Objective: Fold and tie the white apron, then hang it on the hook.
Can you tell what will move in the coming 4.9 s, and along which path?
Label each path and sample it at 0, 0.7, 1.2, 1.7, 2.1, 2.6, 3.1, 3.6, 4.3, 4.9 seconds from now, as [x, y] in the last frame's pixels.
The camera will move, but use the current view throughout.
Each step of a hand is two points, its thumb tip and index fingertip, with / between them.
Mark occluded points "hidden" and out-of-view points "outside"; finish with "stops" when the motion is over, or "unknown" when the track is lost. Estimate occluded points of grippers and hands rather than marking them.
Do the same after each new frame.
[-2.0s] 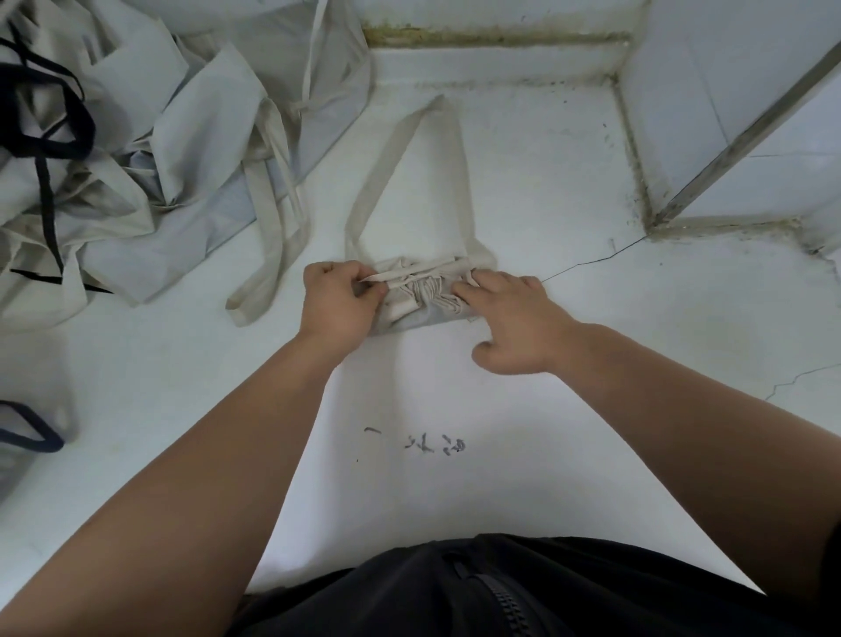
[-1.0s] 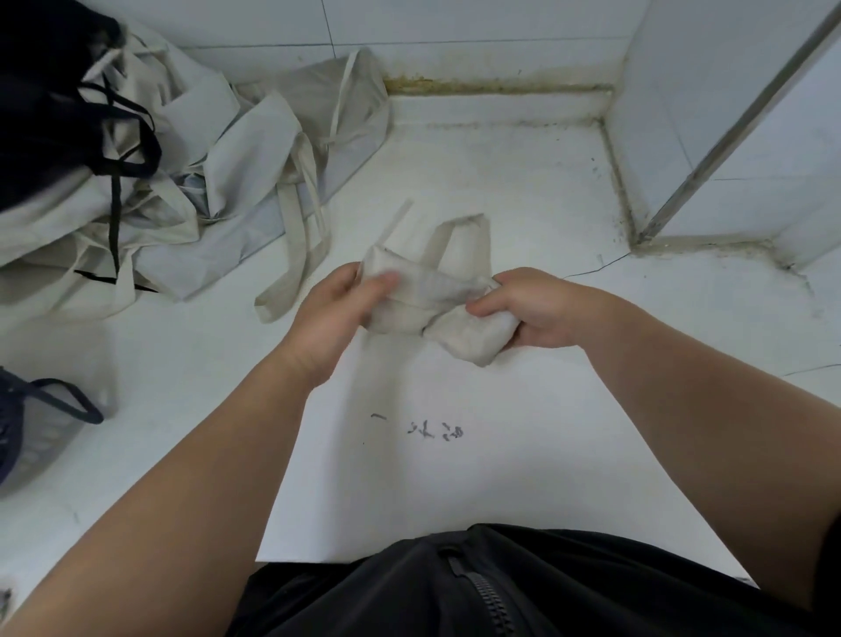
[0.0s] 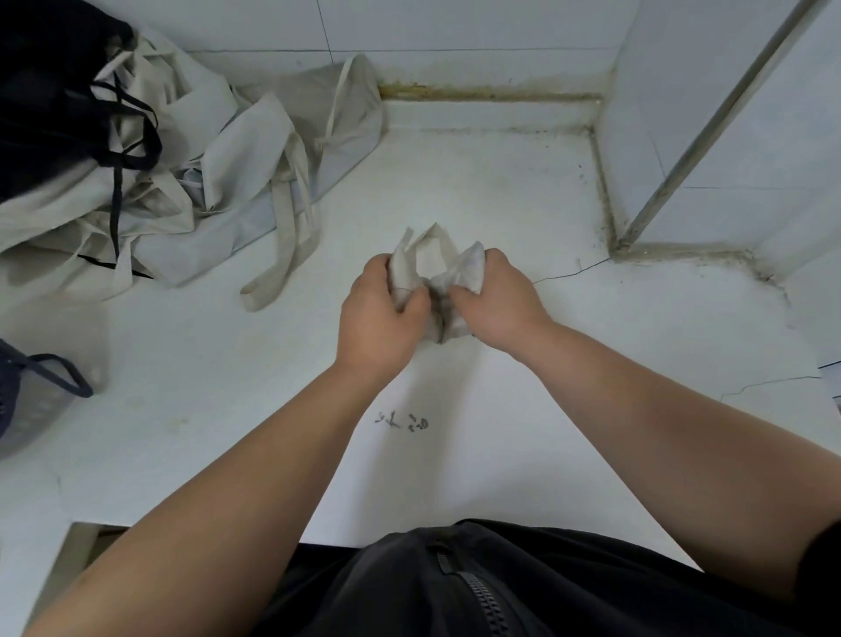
white apron: [436, 292] [443, 293] [439, 296] [436, 308] [429, 315] [432, 308] [463, 328] [449, 313] [434, 328] [432, 325]
left hand: [419, 283]/[407, 263] [435, 292]/[422, 278] [417, 288]/[420, 271] [422, 273]/[436, 281] [416, 264]/[420, 302] [411, 254]/[431, 267] [456, 274]/[465, 290] [432, 259]/[440, 285] [418, 284]/[429, 290] [437, 277]/[445, 259]
right hand: [455, 279]/[471, 267] [451, 285]/[486, 298] [475, 278]/[485, 295] [436, 241]/[435, 269] [408, 251]/[413, 261] [402, 237]/[425, 256] [392, 234]/[421, 262] [443, 253]/[417, 258] [460, 287]/[459, 291] [440, 280]/[425, 281]

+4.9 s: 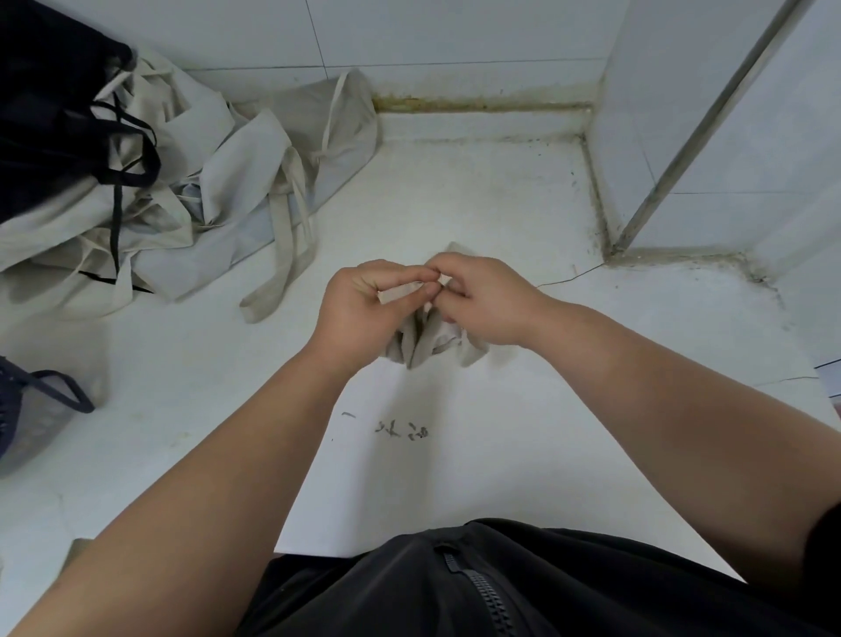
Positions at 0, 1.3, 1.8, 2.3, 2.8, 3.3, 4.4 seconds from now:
white apron: [428, 334] [416, 322] [419, 313] [426, 327] [424, 335] [427, 340] [443, 348]
left hand: [433, 287]/[440, 269] [348, 294]/[366, 296] [347, 274]/[363, 277] [375, 274]/[396, 281] [409, 303]/[422, 301] [416, 291]/[429, 297] [425, 318]/[430, 315]
right hand: [436, 289]/[421, 290] [461, 285]/[458, 283] [471, 273]/[481, 268] [429, 302]/[446, 319] [427, 299]/[451, 324] [438, 292]/[432, 302] [440, 304]/[456, 326]

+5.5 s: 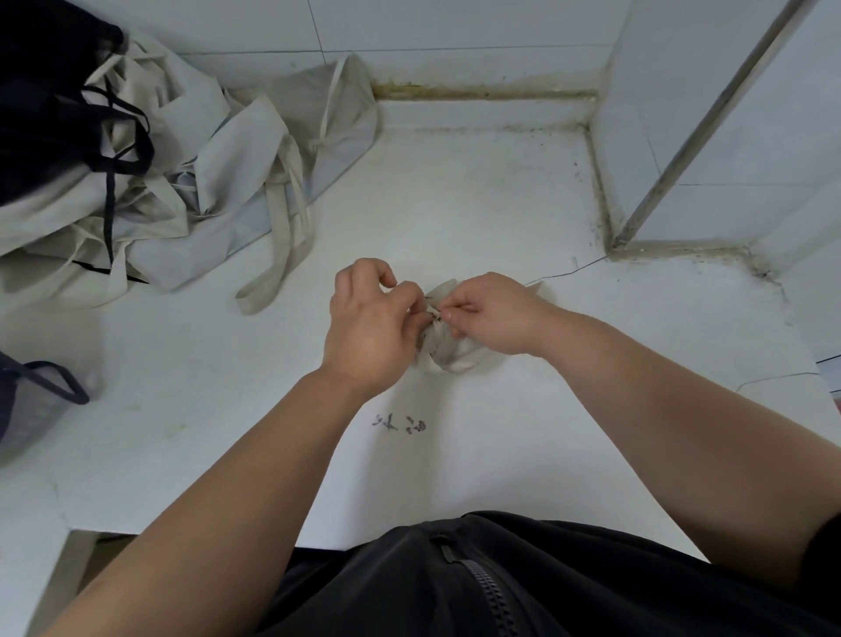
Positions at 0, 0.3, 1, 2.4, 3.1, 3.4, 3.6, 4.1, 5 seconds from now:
white apron: [443, 336] [437, 319] [438, 318] [386, 395] [408, 406] [410, 372] [429, 332] [533, 325] outside
left hand: [419, 310]/[412, 313] [389, 303]/[391, 298] [435, 307]/[416, 293] [339, 397]/[362, 370] [344, 384]/[364, 368] [348, 375]/[369, 360] [364, 353]/[364, 345] [494, 357]/[486, 298] outside
right hand: [445, 308]/[443, 328] [452, 281]/[451, 291] [443, 326]/[464, 263] [375, 389]/[372, 401] [386, 413]/[386, 410] [392, 386]/[384, 380] [448, 336]/[399, 356] [649, 305]/[637, 287] outside

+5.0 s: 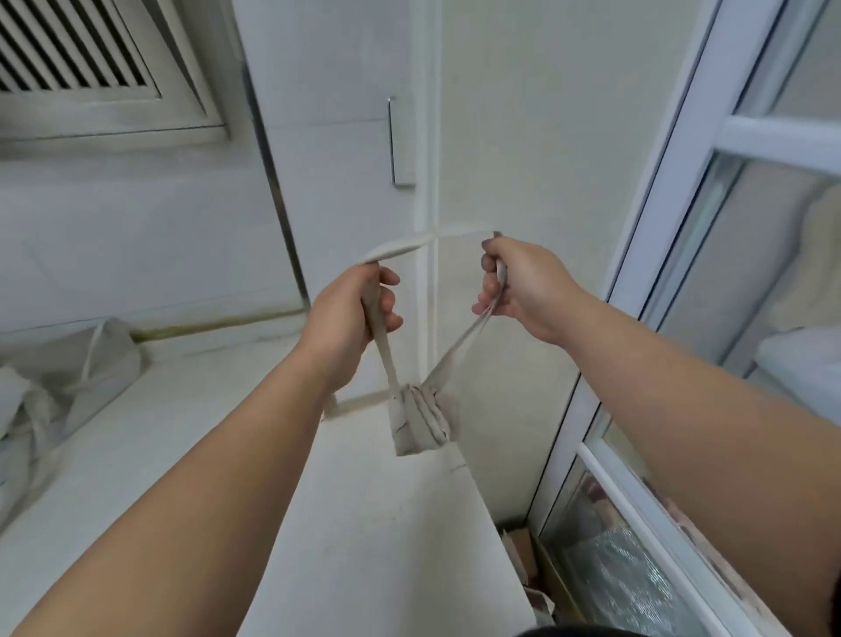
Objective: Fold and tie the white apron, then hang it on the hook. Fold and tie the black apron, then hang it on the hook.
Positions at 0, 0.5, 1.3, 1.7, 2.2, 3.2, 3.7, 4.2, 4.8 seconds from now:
white apron: [420, 416] [469, 269] [483, 250] stops
left hand: [377, 276]/[394, 289] outside/[449, 2] [441, 14]/[439, 44] [228, 190]/[239, 195] outside outside outside outside outside
right hand: [480, 249]/[485, 267] outside/[542, 16] outside [283, 163]/[283, 162] outside outside outside [60, 404]/[33, 418] outside

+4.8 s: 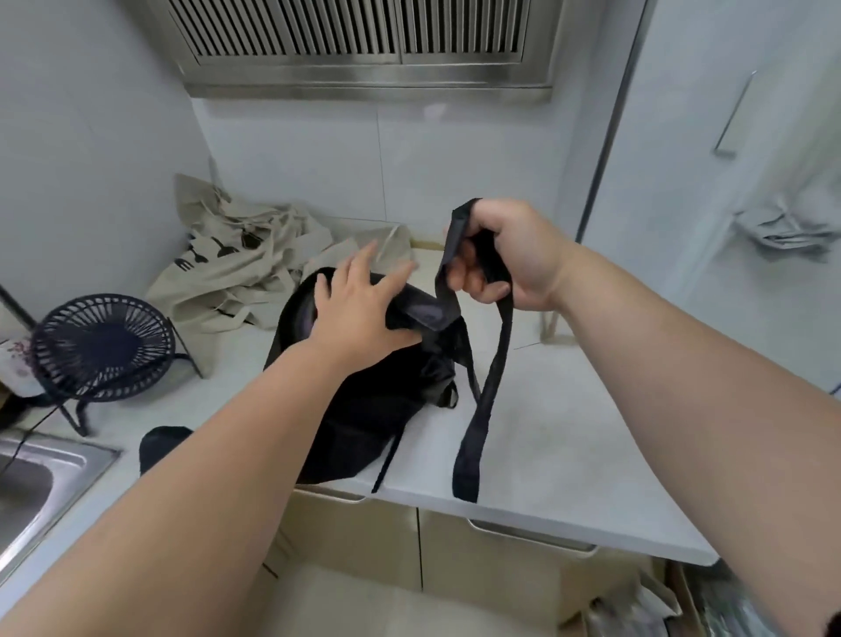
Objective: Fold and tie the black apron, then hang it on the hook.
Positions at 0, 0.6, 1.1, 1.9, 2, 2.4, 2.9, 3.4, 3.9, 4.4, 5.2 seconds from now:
black apron: [365, 387] [346, 430] [347, 441] [364, 430] [371, 415] [391, 385] [406, 370] [408, 420] [409, 434] [415, 423] [417, 410]
left hand: [416, 328]/[413, 271] [247, 301]/[260, 330] [109, 373]/[133, 390] [167, 351]/[168, 365] [169, 316]/[184, 330] [280, 221]/[287, 199] [350, 188]/[341, 166] [367, 330]/[374, 315] [341, 344]/[323, 333] [312, 355]/[324, 340] [364, 351]/[371, 332]
right hand: [456, 236]/[455, 252] [286, 389]/[360, 344] [308, 347]/[300, 345] [380, 368]/[366, 371] [380, 318]/[384, 308] [434, 202]/[430, 214] [449, 168]/[449, 173] [404, 315]/[409, 312] [369, 350]/[381, 350] [363, 334]/[374, 314] [400, 346]/[405, 337]

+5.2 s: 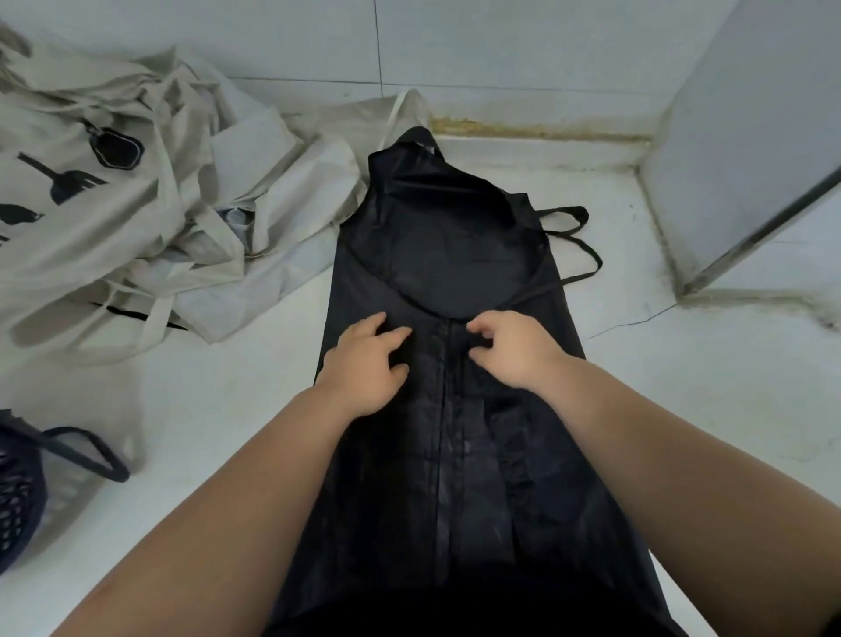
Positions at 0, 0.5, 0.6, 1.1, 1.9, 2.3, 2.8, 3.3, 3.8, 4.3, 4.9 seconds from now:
black apron: [453, 374] [449, 382] [447, 377] [457, 374] [466, 398] [474, 439] [475, 447] [478, 455] [472, 452] [472, 461] [461, 455]
left hand: [408, 363]/[406, 319] [447, 385]/[409, 320] [445, 384]/[409, 321] [443, 397]/[421, 409] [455, 516]/[450, 480] [474, 584]/[473, 522] [491, 602]/[488, 523] [485, 601]/[469, 522] [490, 548]/[474, 527] [423, 499]/[439, 514] [290, 503]/[302, 485]
right hand: [471, 348]/[467, 322] [450, 332]/[465, 350] [451, 311]/[461, 329] [456, 397]/[495, 403] [486, 462]/[491, 430] [556, 551]/[585, 510] [632, 579]/[663, 558] [520, 599]/[536, 630] [500, 580]/[505, 614] [491, 569]/[518, 612] [441, 594]/[459, 566]

